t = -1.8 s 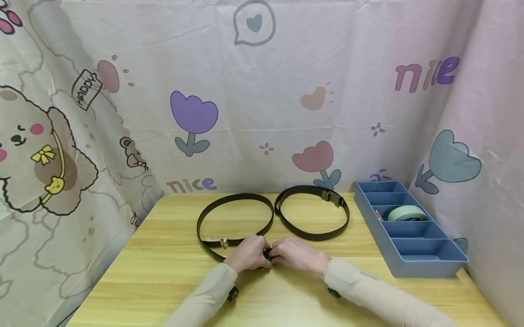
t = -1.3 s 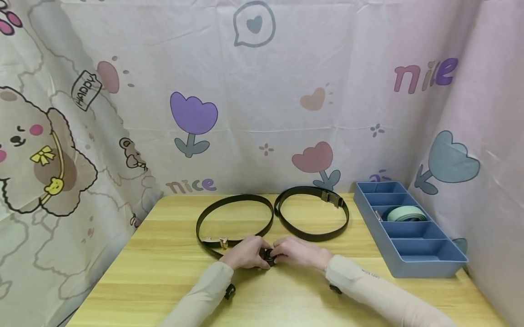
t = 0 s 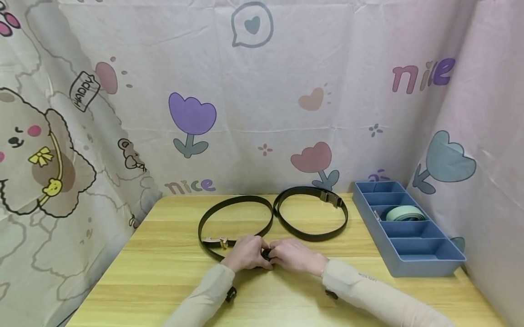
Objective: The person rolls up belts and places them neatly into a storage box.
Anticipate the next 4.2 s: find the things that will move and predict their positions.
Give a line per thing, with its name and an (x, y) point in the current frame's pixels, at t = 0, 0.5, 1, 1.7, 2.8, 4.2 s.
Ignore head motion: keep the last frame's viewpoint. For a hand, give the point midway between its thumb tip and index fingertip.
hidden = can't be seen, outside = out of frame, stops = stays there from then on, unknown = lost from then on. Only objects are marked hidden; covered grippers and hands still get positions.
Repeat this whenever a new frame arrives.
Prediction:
left hand: (267, 265) (265, 266) (266, 266) (268, 267) (266, 266) (248, 253)

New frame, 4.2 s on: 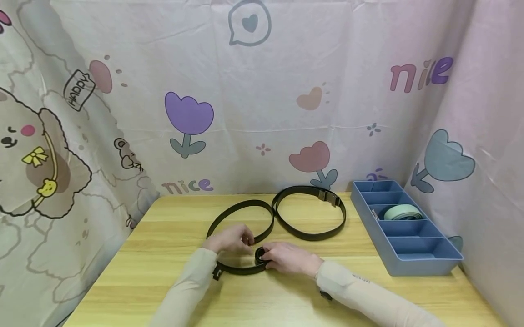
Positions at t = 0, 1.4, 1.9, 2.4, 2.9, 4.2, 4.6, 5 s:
left hand: (246, 254) (249, 220) (261, 236) (268, 263) (263, 268) (263, 270) (257, 271) (260, 267)

